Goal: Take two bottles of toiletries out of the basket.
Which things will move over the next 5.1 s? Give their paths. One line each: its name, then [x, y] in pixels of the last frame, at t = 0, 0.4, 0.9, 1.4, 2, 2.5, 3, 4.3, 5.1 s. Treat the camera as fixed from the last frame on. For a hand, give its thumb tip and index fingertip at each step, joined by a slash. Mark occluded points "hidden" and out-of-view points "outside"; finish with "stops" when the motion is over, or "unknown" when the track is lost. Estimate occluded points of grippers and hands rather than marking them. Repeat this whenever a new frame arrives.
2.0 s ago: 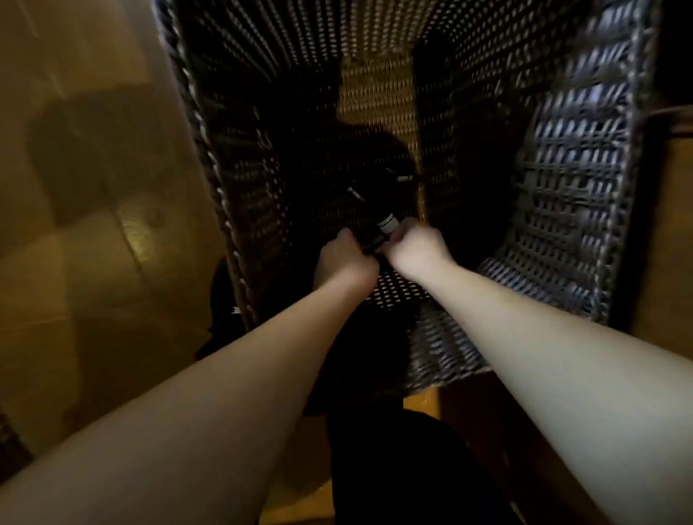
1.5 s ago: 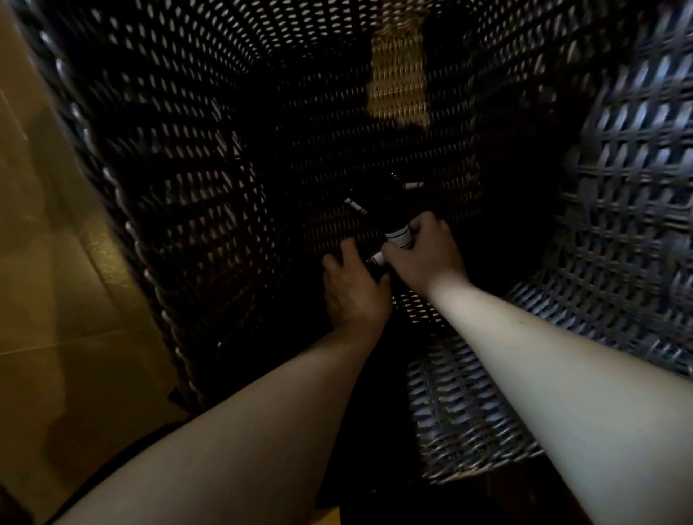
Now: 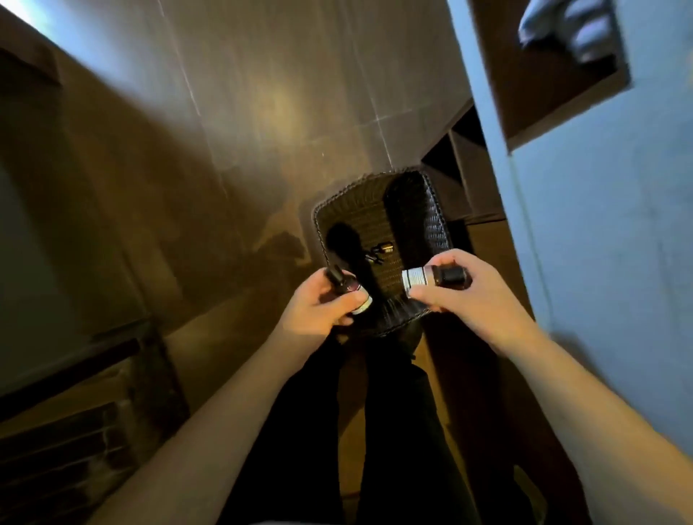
dark bottle with red-banded label: [351, 291] [242, 418] hidden hidden hidden hidden hidden hidden hidden
dark bottle with tan-banded label: [433, 279] outside hidden hidden hidden hidden hidden hidden hidden
left hand: [360, 295]/[358, 283] [264, 460]/[297, 372] unknown
right hand: [413, 292]/[420, 275] outside/[449, 419] unknown

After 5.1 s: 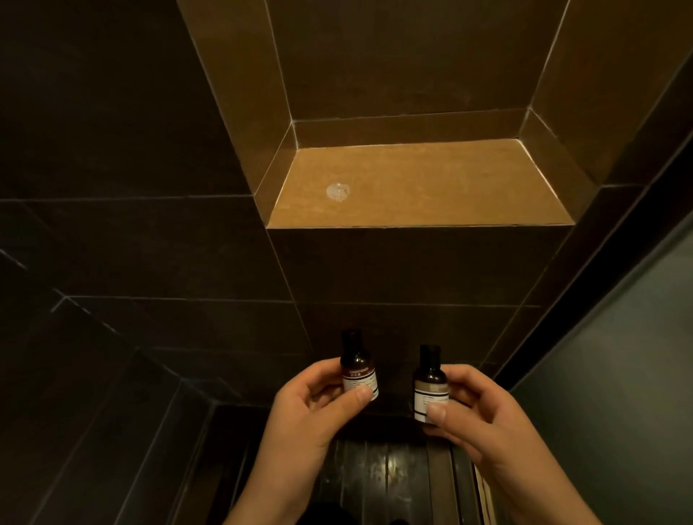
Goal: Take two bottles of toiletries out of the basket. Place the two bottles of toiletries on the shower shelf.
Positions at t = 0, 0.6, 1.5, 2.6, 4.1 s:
dark bottle with red-banded label: [357, 368] [400, 185] [441, 109] [444, 122] [440, 96]
dark bottle with tan-banded label: [430, 386] [446, 202] [471, 104] [470, 122] [464, 103]
left hand: [380, 396]/[372, 358] [407, 222]/[404, 202] [450, 141]/[445, 129] [449, 135]/[436, 121] [433, 162]/[434, 153]
right hand: [423, 417]/[422, 380] [450, 241]/[444, 230] [471, 145]/[465, 146] [465, 141]/[478, 119] [457, 173]/[463, 150]

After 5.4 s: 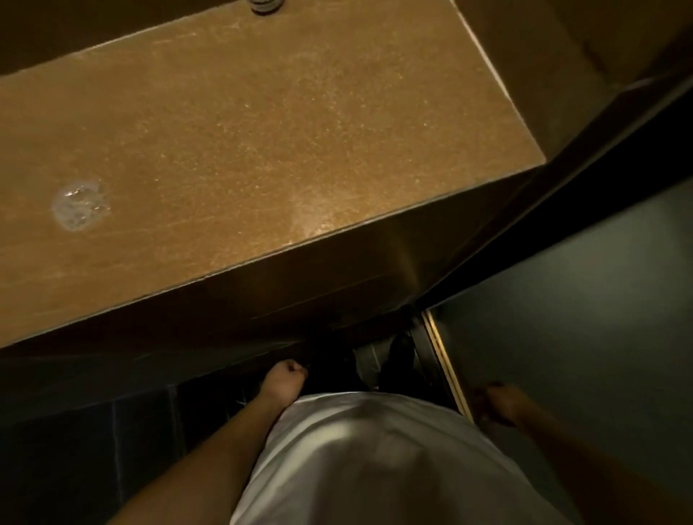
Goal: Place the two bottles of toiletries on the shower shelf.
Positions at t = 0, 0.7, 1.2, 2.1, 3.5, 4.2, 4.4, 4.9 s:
right hand: [484, 396]/[480, 407] outside outside outside outside outside outside outside

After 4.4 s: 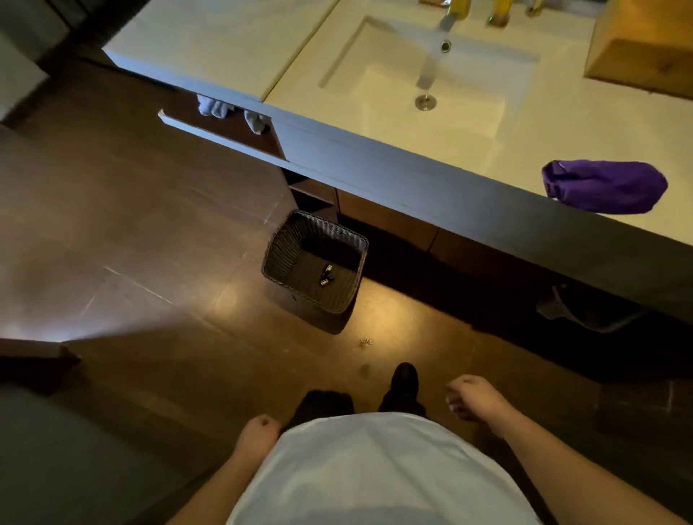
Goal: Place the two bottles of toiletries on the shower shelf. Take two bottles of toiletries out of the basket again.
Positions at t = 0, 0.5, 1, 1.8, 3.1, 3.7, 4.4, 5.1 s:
left hand: [274, 432]/[277, 444] [265, 391]/[265, 390] [259, 257]/[265, 263] [258, 283]/[264, 284] [320, 285]/[312, 287] [322, 281]/[316, 278] [324, 276]/[317, 281] [328, 271]/[326, 274]
right hand: [450, 386]/[447, 395] [463, 345]/[463, 356] [334, 272]/[333, 281] [359, 196]/[360, 200] [331, 263]/[326, 263] [327, 269]/[332, 264] [334, 271]/[338, 267] [334, 273]/[341, 269]

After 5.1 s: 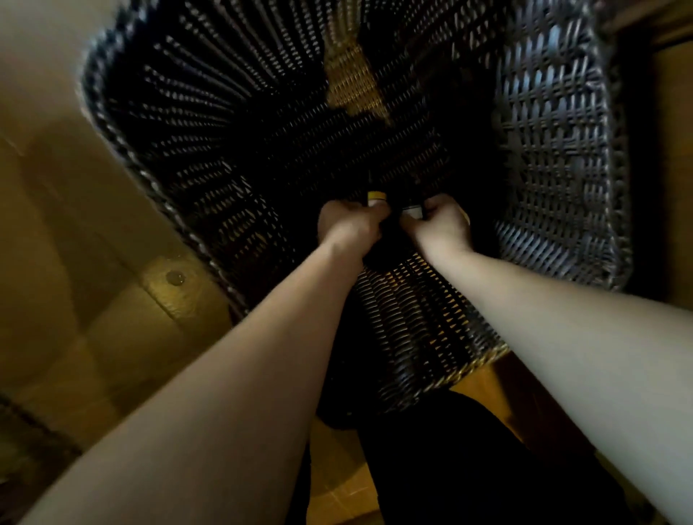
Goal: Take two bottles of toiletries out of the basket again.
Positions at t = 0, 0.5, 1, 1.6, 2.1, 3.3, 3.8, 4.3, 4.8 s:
dark bottle with black-and-white label: [413, 208] [509, 375] hidden hidden hidden hidden hidden hidden hidden
left hand: [388, 208]/[380, 218] [299, 410]/[297, 340] unknown
right hand: [397, 213]/[416, 210] [440, 354]/[461, 316] unknown

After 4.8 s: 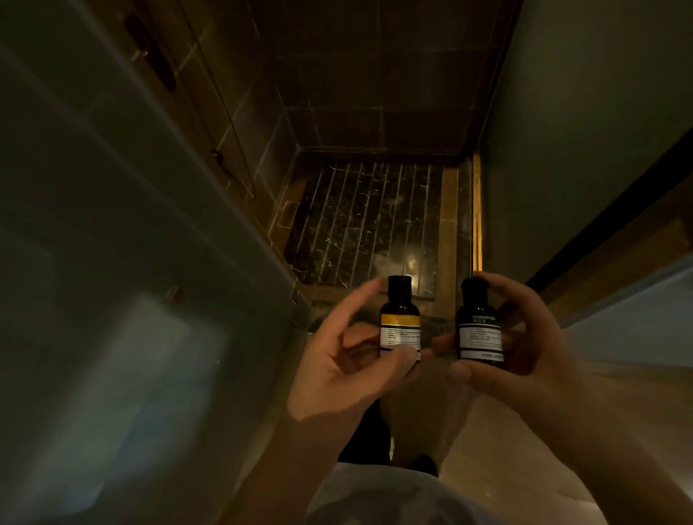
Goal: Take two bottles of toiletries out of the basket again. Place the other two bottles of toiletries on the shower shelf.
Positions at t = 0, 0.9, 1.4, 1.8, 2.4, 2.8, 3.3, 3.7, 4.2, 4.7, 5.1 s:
dark bottle with yellow-banded label: [400, 320] [356, 99] outside outside outside outside outside outside outside outside outside
dark bottle with black-and-white label: [479, 324] [379, 86] outside outside outside outside outside outside outside outside outside
left hand: [412, 359]/[386, 287] [356, 131]/[358, 69] outside outside outside outside outside outside outside outside outside
right hand: [457, 387]/[472, 278] [367, 115]/[382, 63] outside outside outside outside outside outside outside outside outside

